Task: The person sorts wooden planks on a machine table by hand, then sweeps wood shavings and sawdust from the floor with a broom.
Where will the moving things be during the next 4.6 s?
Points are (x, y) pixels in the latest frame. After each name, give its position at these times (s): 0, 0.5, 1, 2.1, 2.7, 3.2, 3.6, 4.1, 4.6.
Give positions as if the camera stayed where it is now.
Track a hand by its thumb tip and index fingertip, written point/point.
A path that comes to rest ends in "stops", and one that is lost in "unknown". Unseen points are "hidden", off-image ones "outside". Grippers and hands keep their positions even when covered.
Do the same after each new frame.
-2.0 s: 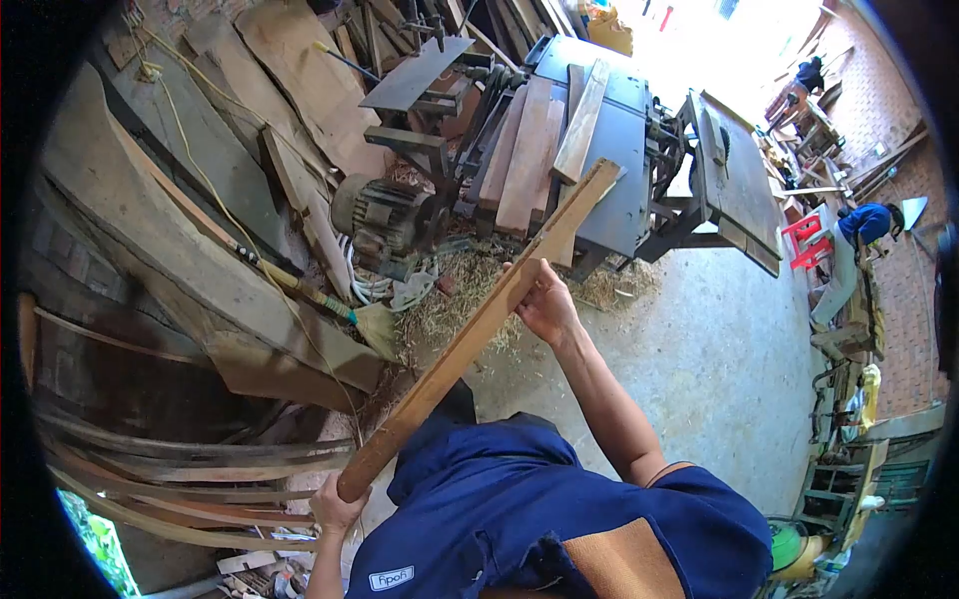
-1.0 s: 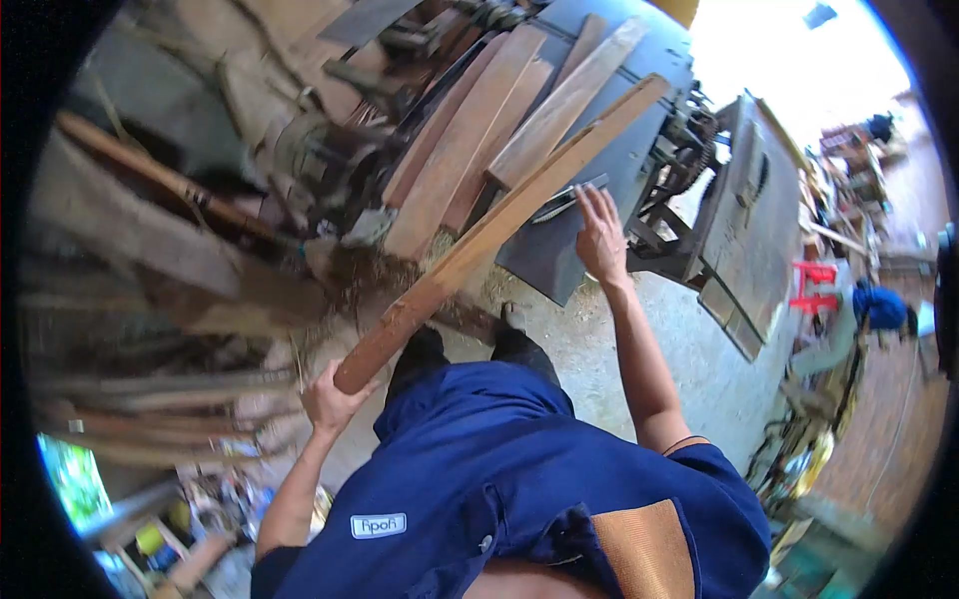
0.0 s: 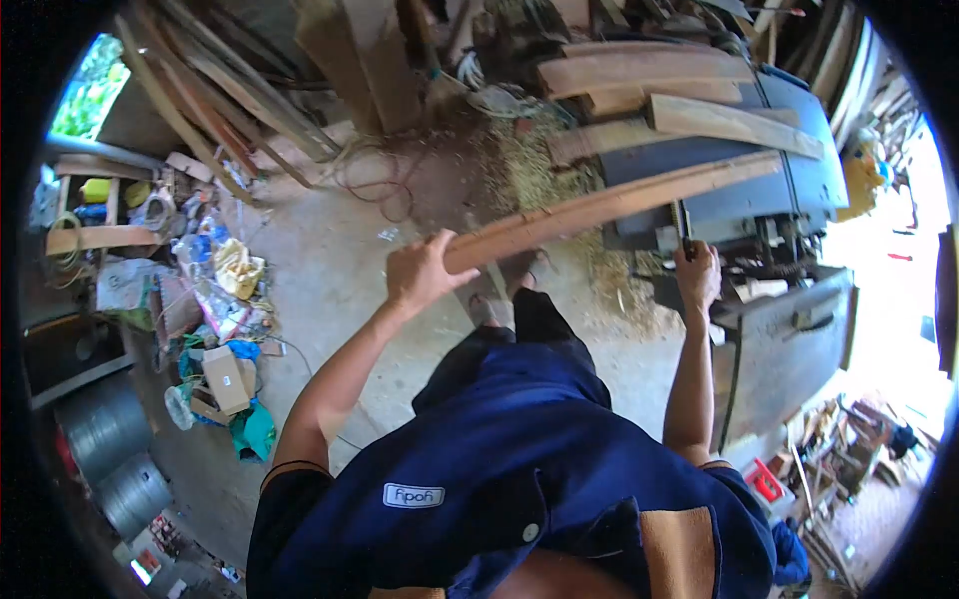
long tapered reddish-brown wooden plank: (617, 201) (605, 149) (370, 169) (288, 150) (283, 158) (254, 232) (265, 290) (201, 271) (146, 267)
straw broom with green binding: (430, 60) (430, 60) (430, 60) (430, 60) (451, 40) (434, 101) (365, 121) (301, 181) (372, 156)
dark-handled metal scraping knife: (685, 232) (717, 207) (707, 136) hidden hidden hidden hidden hidden hidden
left hand: (475, 273)/(452, 239) (421, 307)/(391, 284) (381, 334)/(359, 341) (278, 175)/(283, 181) (277, 188)/(265, 188) (239, 275)/(214, 276) (252, 333)/(254, 333) (173, 307)/(174, 306) (108, 341)/(108, 337)
right hand: (681, 250)/(692, 248) (712, 208)/(713, 214) (537, 66)/(532, 41) (431, 1)/(423, 8) outside (397, 83)/(405, 83) (385, 157)/(395, 165) (272, 195)/(279, 174) (354, 159)/(369, 144)

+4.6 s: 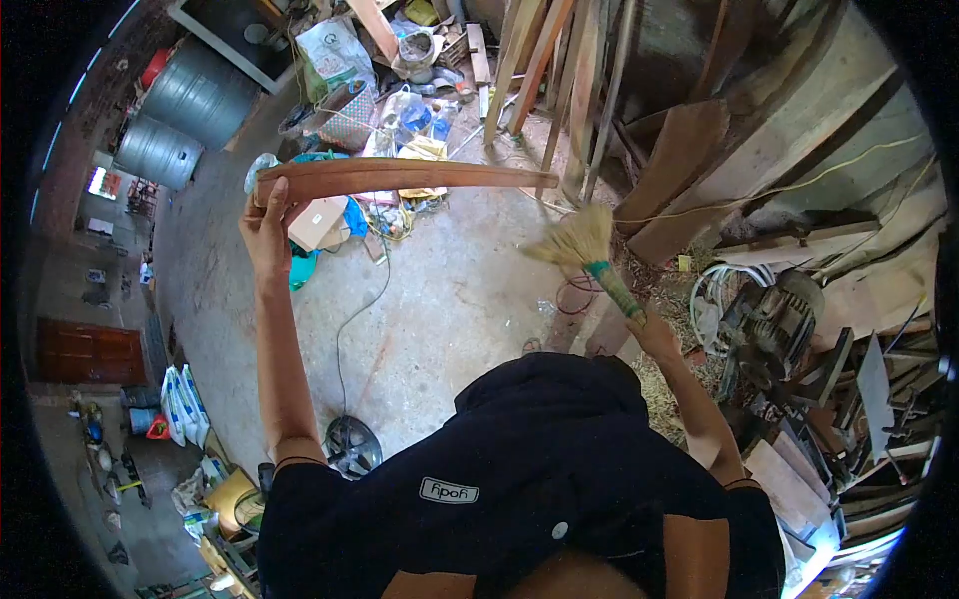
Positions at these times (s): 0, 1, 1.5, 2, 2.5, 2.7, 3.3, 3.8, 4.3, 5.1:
long tapered reddish-brown wooden plank: (397, 175) (372, 166) (355, 176) (354, 197) (360, 166) (335, 177) (370, 205) (344, 211) (318, 180) (327, 195)
straw broom with green binding: (620, 295) (612, 244) (554, 256) (627, 236) (496, 236) (584, 265) (478, 190) (607, 272) (559, 266) (462, 201)
left hand: (279, 183)/(282, 173) (156, 175)/(169, 141) (137, 156)/(155, 125) (92, 233)/(131, 189) (152, 137)/(186, 99) (115, 188)/(146, 132) (173, 108)/(205, 85) (151, 142)/(184, 115) (120, 158)/(142, 116) (145, 157)/(169, 123)
right hand: (623, 323)/(638, 314) (624, 280)/(643, 257) (589, 299)/(599, 267) (633, 272)/(651, 253) (558, 299)/(556, 270) (603, 299)/(616, 281) (548, 256)/(541, 229) (631, 304)/(635, 272) (590, 306)/(594, 271) (516, 256)/(516, 212)

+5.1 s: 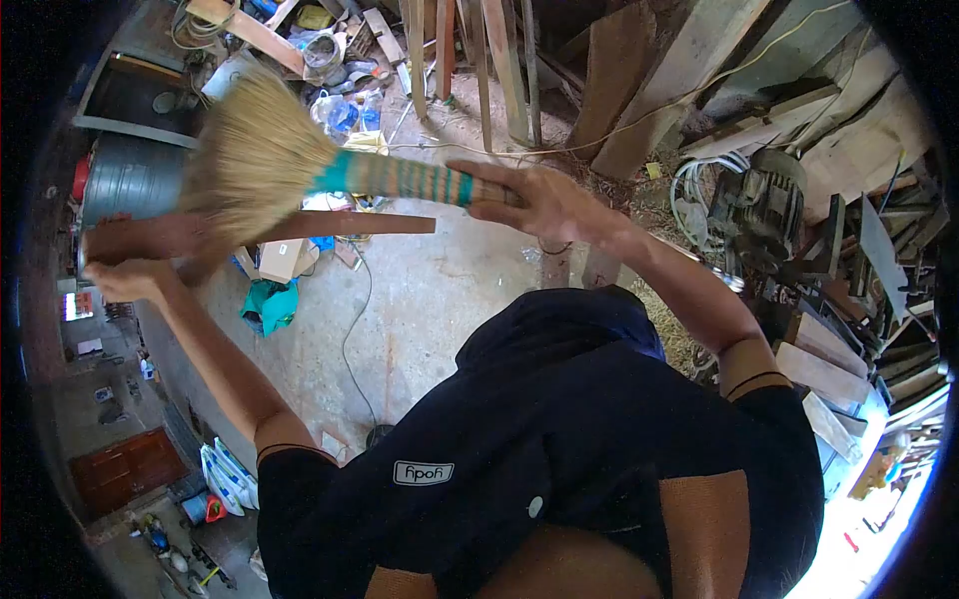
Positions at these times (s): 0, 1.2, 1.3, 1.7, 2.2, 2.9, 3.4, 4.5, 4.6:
long tapered reddish-brown wooden plank: (270, 226) (441, 97) (476, 72) (585, 33) (619, 51) (733, 336) (784, 476) (770, 449) (763, 435)
straw broom with green binding: (408, 180) (686, 203) (699, 186) (709, 109) (709, 109) (709, 109) (709, 109) hidden hidden
dark-handled metal scraping knife: hidden hidden hidden hidden hidden (799, 449) (799, 449) (792, 492) (795, 488)
left hand: (85, 271)/(97, 227) (317, 33)/(296, 24) outside outside outside (438, 210)/(455, 228) (705, 443)/(700, 420) (701, 400)/(695, 407) (677, 382)/(674, 386)
right hand: (474, 215)/(459, 170) (710, 169)/(701, 173) (724, 143)/(715, 146) (767, 89)/(760, 91) (681, 163)/(639, 158) (801, 359)/(778, 348) (817, 495)/(810, 482) (784, 499)/(795, 489) (786, 494)/(796, 485)

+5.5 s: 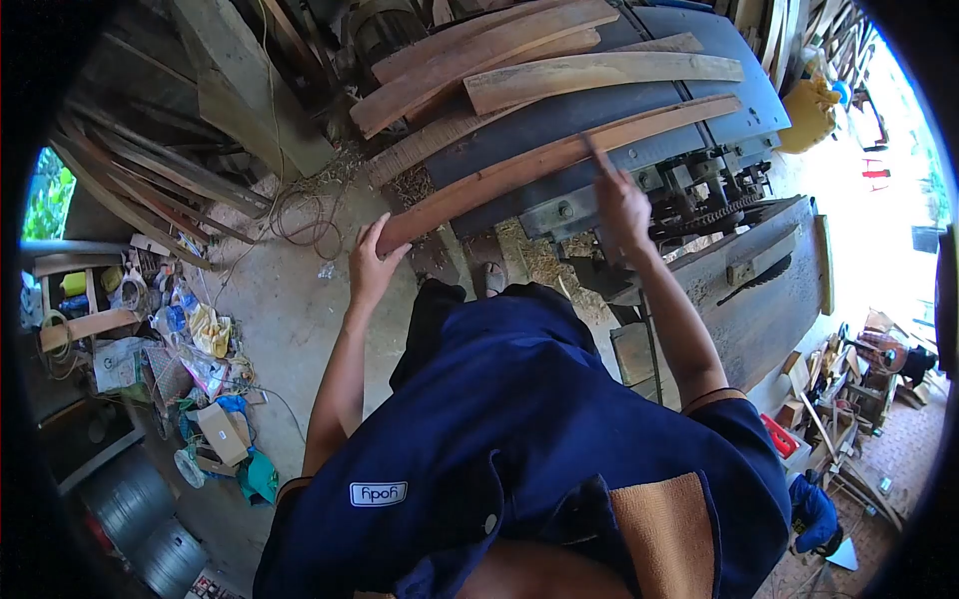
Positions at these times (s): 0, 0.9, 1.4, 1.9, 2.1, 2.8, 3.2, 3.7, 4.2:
long tapered reddish-brown wooden plank: (551, 156) (545, 152) (542, 154) (542, 153) (546, 150) (556, 147) (530, 163) (538, 160) (542, 162)
dark-handled metal scraping knife: (598, 156) (499, 192) (498, 198) (511, 177) (474, 202) (587, 144) (603, 134) (623, 125) (608, 134)
left hand: (408, 246)/(387, 213) (405, 248)/(403, 235) (406, 245)/(401, 233) (414, 242)/(408, 227) (421, 238)/(413, 223) (416, 242)/(412, 228) (370, 269)/(368, 252) (375, 265)/(368, 250) (378, 262)/(369, 251)
right hand: (601, 181)/(600, 150) (522, 218)/(507, 182) (503, 223)/(516, 198) (512, 196)/(528, 203) (484, 217)/(503, 218) (580, 156)/(598, 167) (597, 149)/(611, 161) (621, 140)/(635, 148) (616, 152)/(625, 154)

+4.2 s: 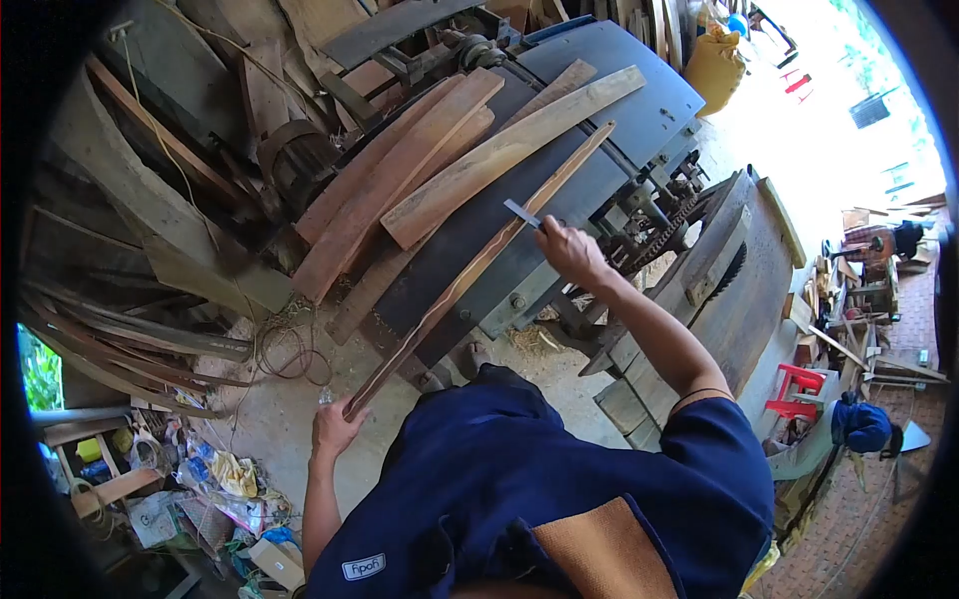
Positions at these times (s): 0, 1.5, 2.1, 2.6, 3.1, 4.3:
long tapered reddish-brown wooden plank: (479, 265) (490, 249) (468, 272) (453, 288) (450, 292) (475, 266)
dark-handled metal scraping knife: (530, 220) (626, 174) (445, 327) (487, 272) (507, 235) (602, 156)
left hand: (368, 409)/(357, 400) (394, 380)/(376, 351) (384, 403)/(378, 377) (374, 401)/(368, 375) (350, 420)/(344, 390) (380, 381)/(368, 362)
right hand: (543, 234)/(552, 232) (625, 185)/(634, 191) (457, 348)/(469, 339) (486, 291)/(507, 287) (505, 250)/(524, 252) (597, 171)/(608, 173)

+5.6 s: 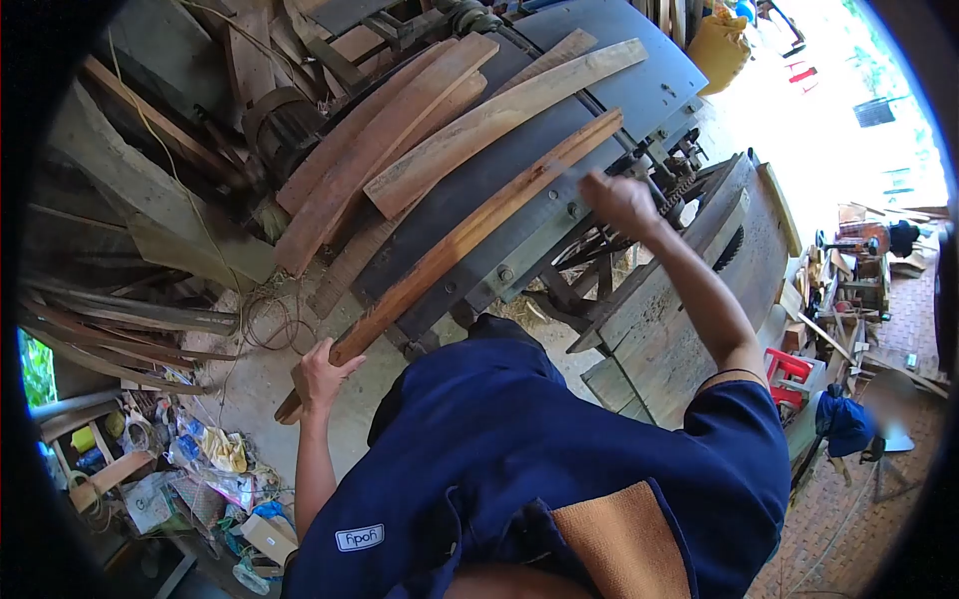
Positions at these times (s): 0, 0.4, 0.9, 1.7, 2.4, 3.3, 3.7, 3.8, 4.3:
long tapered reddish-brown wooden plank: (453, 250) (453, 244) (454, 240) (457, 239) (463, 235) (471, 221) (473, 231) (473, 234) (474, 225)
dark-handled metal scraping knife: (578, 178) (564, 175) (534, 192) (581, 157) (603, 146) (546, 159) (563, 160) (612, 137) (651, 132)
left hand: (364, 357)/(331, 344) (363, 358)/(331, 342) (367, 361)/(332, 339) (374, 365)/(337, 346) (375, 363)/(341, 355) (389, 344)/(352, 328) (381, 339)/(355, 328) stops
right hand: (585, 195)/(597, 186) (571, 196)/(584, 190) (547, 204)/(560, 201) (582, 170)/(597, 174) (605, 155)/(618, 158) (555, 171)/(570, 170) (574, 169)/(589, 170) (606, 151)/(618, 157) (650, 141)/(658, 153)

